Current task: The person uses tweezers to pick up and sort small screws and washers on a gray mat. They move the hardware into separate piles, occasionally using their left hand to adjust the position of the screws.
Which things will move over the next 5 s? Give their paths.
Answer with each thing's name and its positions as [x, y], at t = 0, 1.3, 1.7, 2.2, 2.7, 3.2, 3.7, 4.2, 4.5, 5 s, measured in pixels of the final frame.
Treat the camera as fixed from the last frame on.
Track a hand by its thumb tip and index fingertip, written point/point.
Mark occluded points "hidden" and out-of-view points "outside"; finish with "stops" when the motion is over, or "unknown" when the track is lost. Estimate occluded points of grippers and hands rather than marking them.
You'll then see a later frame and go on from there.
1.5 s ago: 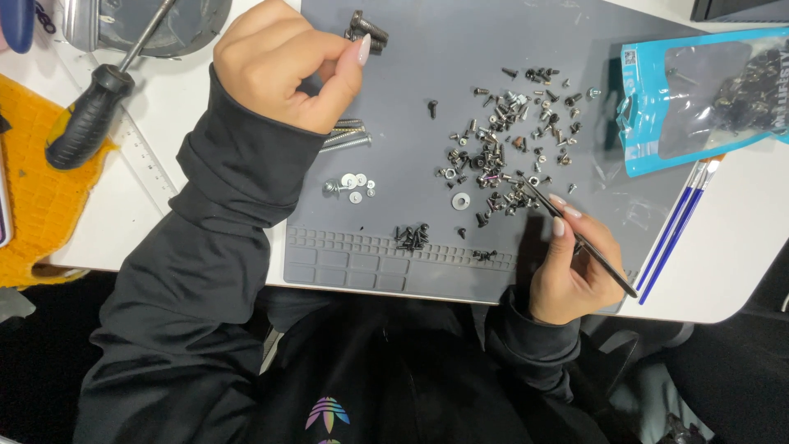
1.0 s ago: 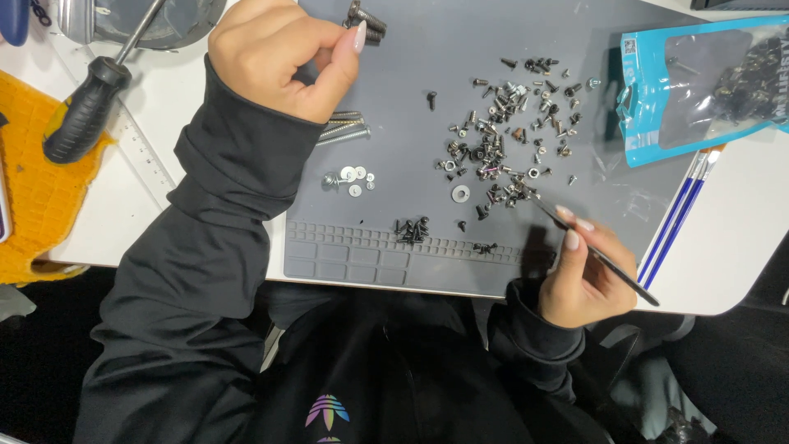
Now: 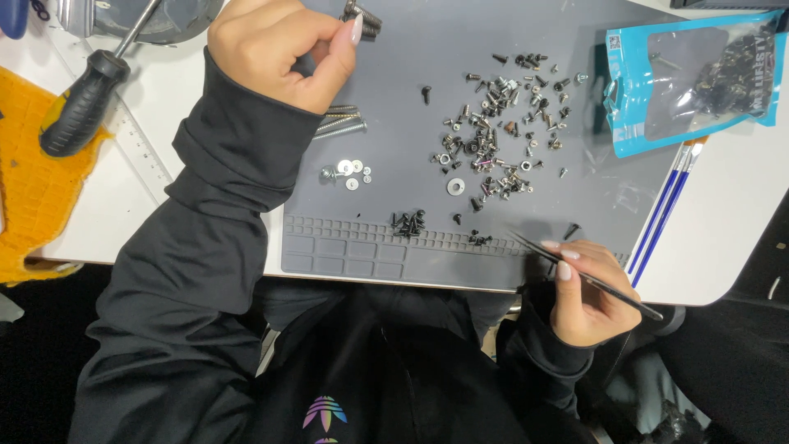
dark metal tweezers: [586, 276] [598, 201] [608, 197] [604, 188] [606, 199] [559, 286] [558, 269] [562, 271] [564, 270] [551, 258]
tiny black screw: hidden hidden hidden hidden [545, 142] [488, 241] [480, 232] [486, 242] hidden hidden
left hand: [344, 16]/[329, 66] [347, 24]/[337, 69] [347, 16]/[333, 67] [349, 19]/[346, 48] [352, 23]/[345, 55] [345, 24]/[330, 73] stops
right hand: [563, 258]/[563, 255] [584, 180]/[586, 181] [591, 175]/[596, 169] [583, 160]/[591, 163] [588, 174]/[594, 178] [536, 268]/[539, 269] [537, 253]/[540, 253] [538, 254]/[542, 256] [541, 255]/[548, 255] [527, 244]/[531, 245]

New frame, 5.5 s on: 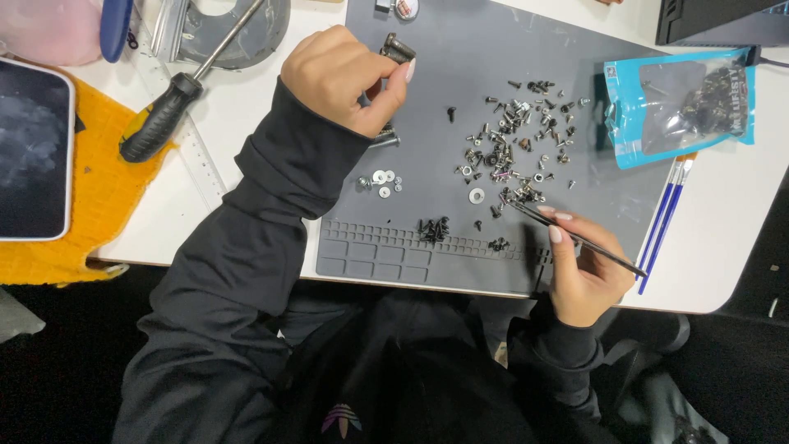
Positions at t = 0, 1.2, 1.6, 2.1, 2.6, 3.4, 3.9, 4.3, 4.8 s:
dark metal tweezers: [577, 238] [533, 211] [537, 214] [519, 212] [538, 218] [541, 215] [567, 240] [577, 270] [616, 264]
tiny black screw: hidden [461, 186] [461, 186] [461, 186] [461, 186] [475, 193] [488, 216] [508, 246] hidden
left hand: [397, 55]/[375, 99] [409, 69]/[391, 99] [409, 69]/[389, 100] [412, 70]/[389, 98] [409, 72]/[392, 101] [410, 73]/[395, 108] [406, 76]/[398, 93] [404, 73]/[392, 103] [408, 70]/[390, 104]
right hand: [556, 224]/[560, 221] [511, 201]/[510, 203] [513, 204]/[513, 202] [494, 200]/[497, 199] [508, 202]/[511, 205] [519, 208]/[519, 210] [540, 233]/[544, 228] [553, 260]/[554, 260] [590, 250]/[597, 251]

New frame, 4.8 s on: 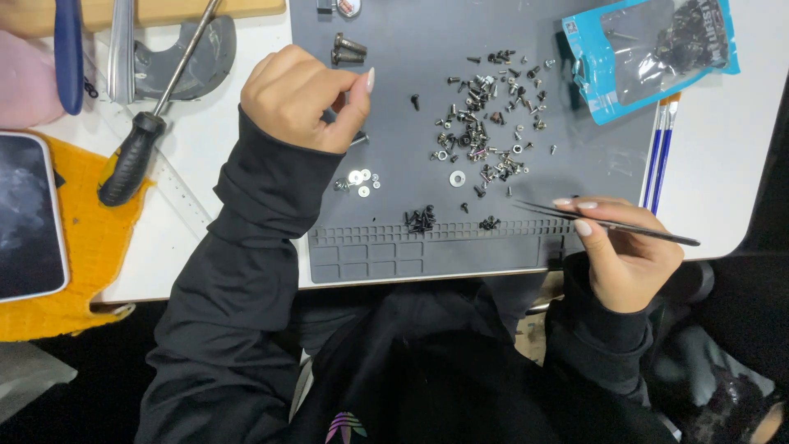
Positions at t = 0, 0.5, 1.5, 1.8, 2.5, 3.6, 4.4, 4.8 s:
dark metal tweezers: [607, 223] [536, 154] [515, 152] [580, 177] [570, 243] [513, 125] [565, 132] [590, 216]
tiny black screw: hidden hidden hidden hidden hidden [434, 119] [478, 124] [510, 204]
left hand: [357, 68]/[347, 104] [361, 68]/[343, 101] [365, 70]/[338, 106] [363, 69]/[345, 97] [357, 63]/[334, 108] [376, 68]/[339, 105] [371, 65]/[335, 107] [366, 67]/[346, 100]
right hand: [579, 214]/[585, 213] [508, 148]/[514, 144] [490, 144]/[496, 146] [555, 169]/[564, 168] [552, 236]/[556, 237] [487, 117]/[496, 117] [534, 119]/[543, 121] [576, 206]/[584, 207]

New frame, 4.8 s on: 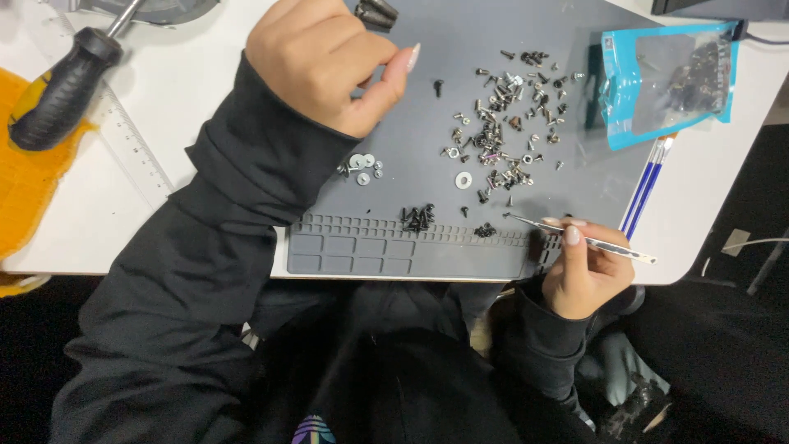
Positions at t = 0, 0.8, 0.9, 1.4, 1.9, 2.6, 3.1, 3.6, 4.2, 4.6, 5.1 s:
dark metal tweezers: [583, 239] [592, 247] [577, 241] [575, 254] [559, 256] [579, 259] [561, 251] [565, 264] [591, 264] [689, 226] [621, 164]
tiny black screw: [508, 215] [495, 212] [495, 212] [495, 212] [495, 212] [495, 212] [489, 219] [489, 231] hidden hidden hidden
left hand: [403, 39]/[371, 74] [393, 36]/[371, 76] [393, 37]/[374, 76] [390, 38]/[365, 83] [395, 37]/[370, 80] [394, 35]/[363, 82] [402, 33]/[357, 82] [410, 36]/[360, 79] [404, 37]/[356, 83] [400, 44]/[373, 74] [391, 35]/[376, 68]
right hand: [572, 228]/[579, 230] [576, 237]/[581, 236] [560, 231]/[563, 230] [558, 239]/[559, 239] [542, 237]/[540, 240] [565, 244]/[563, 241] [545, 236]/[546, 236] [547, 246]/[549, 248] [576, 247]/[574, 245] [676, 216]/[687, 214] [590, 156]/[607, 153]

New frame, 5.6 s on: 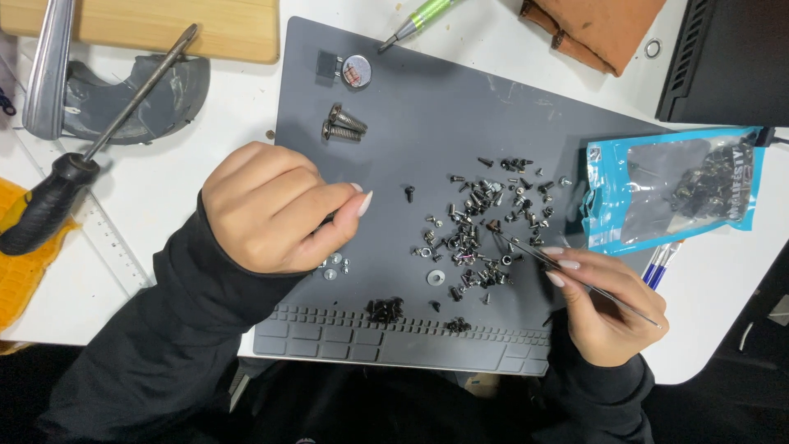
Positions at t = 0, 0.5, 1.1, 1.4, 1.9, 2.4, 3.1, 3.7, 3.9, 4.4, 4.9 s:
dark metal tweezers: [584, 282] [611, 277] [574, 363] [540, 355] [549, 370] [563, 349] [555, 319] [577, 316] [589, 314] [584, 315] [583, 310]
left hand: [356, 187]/[343, 199] [352, 176]/[332, 199] [355, 169]/[324, 200] [352, 166]/[311, 203] [354, 166]/[305, 205] [350, 169]/[312, 203] [357, 166]/[318, 196] [354, 167]/[325, 192] [350, 165]/[320, 193] stops
right hand: [551, 267]/[563, 267] [591, 270]/[605, 268] [566, 363]/[576, 358] [532, 351]/[539, 347] [535, 363]/[547, 361] [536, 335]/[553, 338] [523, 305]/[534, 308] [544, 305]/[557, 305] [559, 301]/[571, 304] [552, 303]/[565, 303] [548, 298]/[563, 299]

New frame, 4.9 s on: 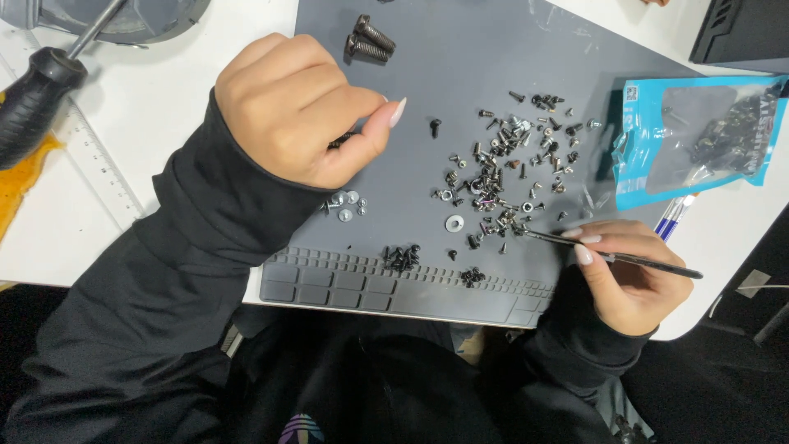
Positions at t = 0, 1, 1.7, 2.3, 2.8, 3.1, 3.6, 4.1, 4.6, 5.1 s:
dark metal tweezers: [613, 254] [612, 248] [584, 242] [584, 244] [576, 241] [570, 233] [572, 229] [576, 227] [590, 208] [601, 205]
left hand: [388, 88]/[358, 119] [393, 87]/[358, 121] [401, 93]/[359, 122] stops
right hand: [576, 243]/[591, 244] [581, 232]/[592, 237] [549, 234]/[558, 232] [556, 236]/[566, 236] [544, 228]/[552, 230] [546, 221]/[549, 223] [549, 219]/[555, 222] [549, 218]/[554, 216] [560, 191]/[570, 190] [584, 195]/[592, 193]

